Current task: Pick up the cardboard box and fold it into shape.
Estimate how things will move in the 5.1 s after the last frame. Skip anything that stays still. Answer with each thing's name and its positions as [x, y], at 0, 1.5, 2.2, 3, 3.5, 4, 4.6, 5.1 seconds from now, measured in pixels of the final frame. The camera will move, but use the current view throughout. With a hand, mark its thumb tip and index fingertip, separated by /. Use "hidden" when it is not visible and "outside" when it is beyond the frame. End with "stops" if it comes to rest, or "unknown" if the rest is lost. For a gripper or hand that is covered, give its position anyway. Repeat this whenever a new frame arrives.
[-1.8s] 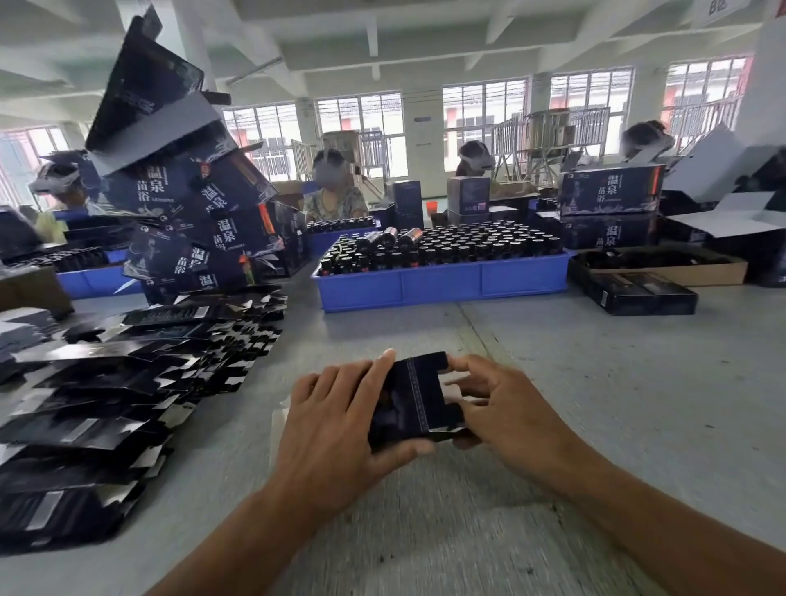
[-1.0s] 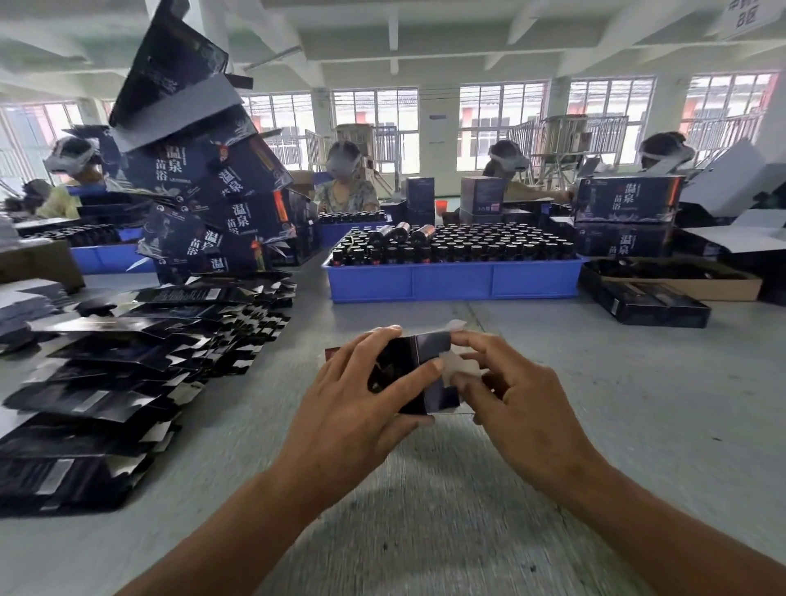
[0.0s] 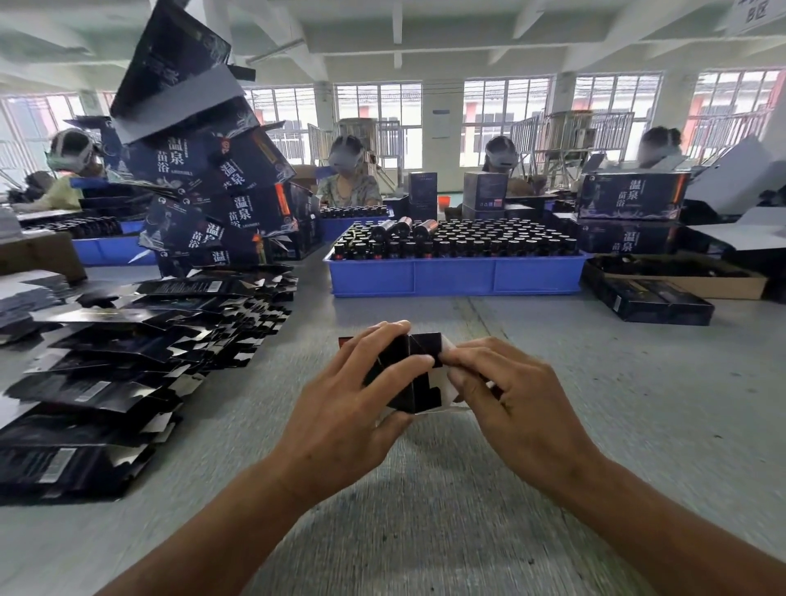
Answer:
dark printed cardboard box: [399, 372] [410, 377] [403, 369] [428, 396] [423, 399] stops
left hand: [411, 416]/[422, 356] [419, 422]/[410, 327] [426, 418]/[433, 329] [407, 379]/[407, 341] [398, 360]/[389, 314] [386, 344]/[402, 333] [388, 348]/[400, 337] [378, 337]/[396, 324]
right hand: [453, 366]/[436, 352] [444, 376]/[444, 358] [438, 383]/[446, 326] [445, 384]/[451, 336] [441, 384]/[455, 315] [467, 347]/[440, 321] [465, 349]/[464, 292] [470, 343]/[452, 322]

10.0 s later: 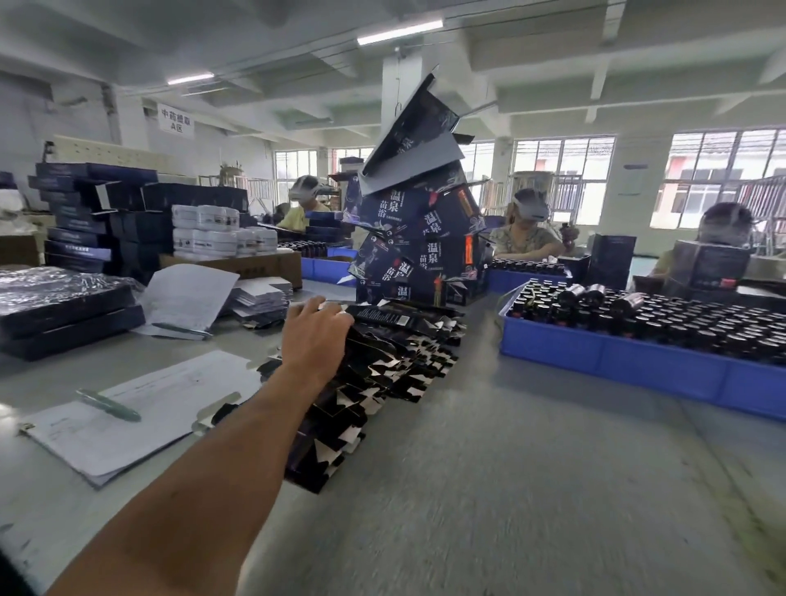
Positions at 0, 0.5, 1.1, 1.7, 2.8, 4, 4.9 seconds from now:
dark printed cardboard box: hidden hidden [598, 508] [606, 513] [622, 494] [622, 491] [648, 506]

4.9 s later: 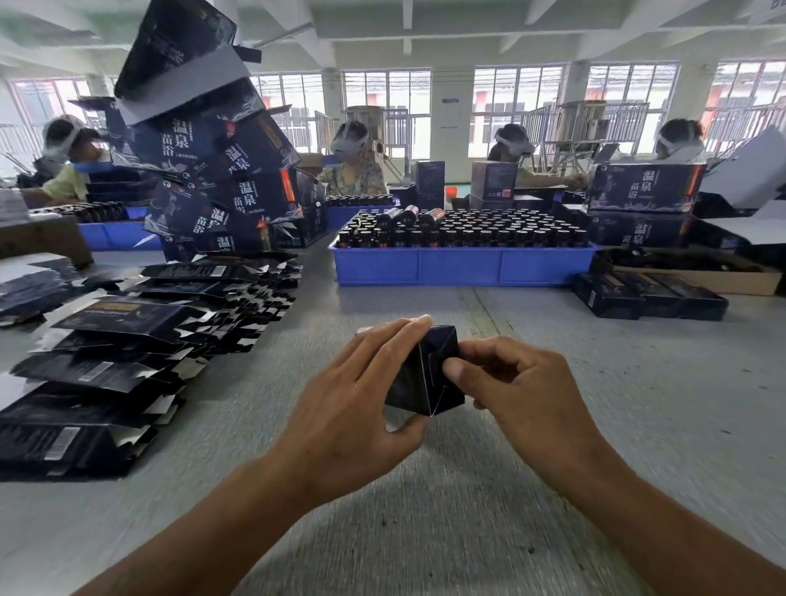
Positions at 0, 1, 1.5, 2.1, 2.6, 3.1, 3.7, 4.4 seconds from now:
dark printed cardboard box: [414, 367] [404, 362] [406, 357] [422, 390] [422, 388] [421, 392] stops
left hand: [429, 417]/[424, 311] [420, 424]/[455, 340] [388, 342]/[360, 289] [418, 367]/[387, 321] [400, 357]/[394, 318] [399, 354]/[399, 321] [396, 347]/[405, 332] [393, 333]/[395, 320]
right hand: [448, 365]/[446, 347] [428, 381]/[449, 313] [423, 423]/[433, 374] [452, 374]/[455, 329] [449, 371]/[461, 319] [464, 349]/[448, 304] [468, 342]/[464, 330] [478, 333]/[460, 313]

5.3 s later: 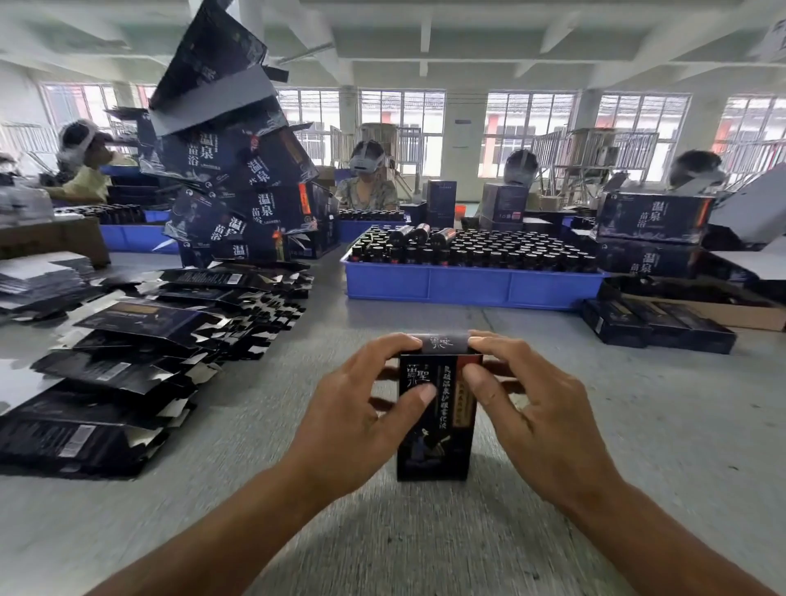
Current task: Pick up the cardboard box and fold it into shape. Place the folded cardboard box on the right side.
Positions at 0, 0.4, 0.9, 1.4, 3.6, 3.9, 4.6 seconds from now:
dark printed cardboard box: [437, 410] [412, 381] [518, 338] hidden hidden hidden hidden
left hand: [430, 387]/[424, 344] [396, 372]/[376, 323] [440, 458]/[456, 406] unknown
right hand: [472, 368]/[465, 339] [400, 460]/[418, 369] [518, 369]/[537, 343] unknown

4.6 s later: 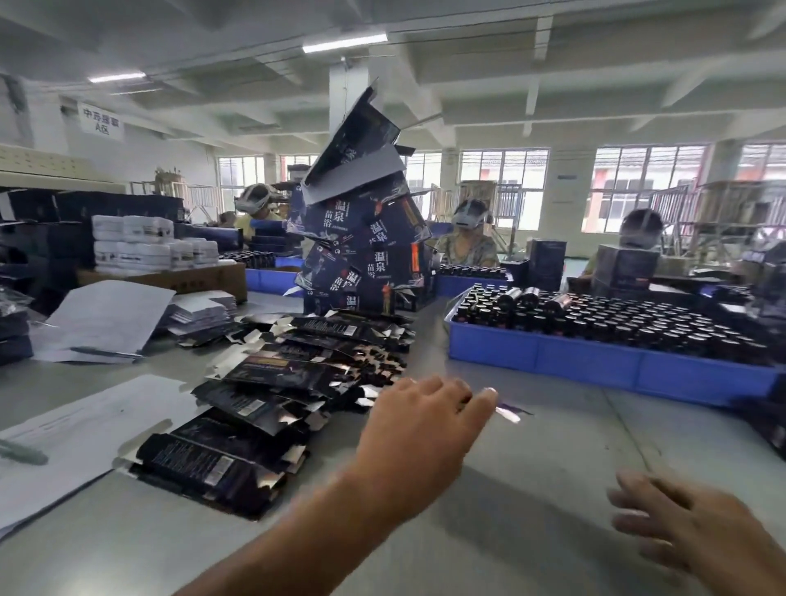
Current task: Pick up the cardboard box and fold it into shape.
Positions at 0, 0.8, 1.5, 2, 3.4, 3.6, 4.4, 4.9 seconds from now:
dark printed cardboard box: hidden [538, 507] [522, 498] [535, 491] [542, 484] [539, 486] [539, 485] [540, 477]

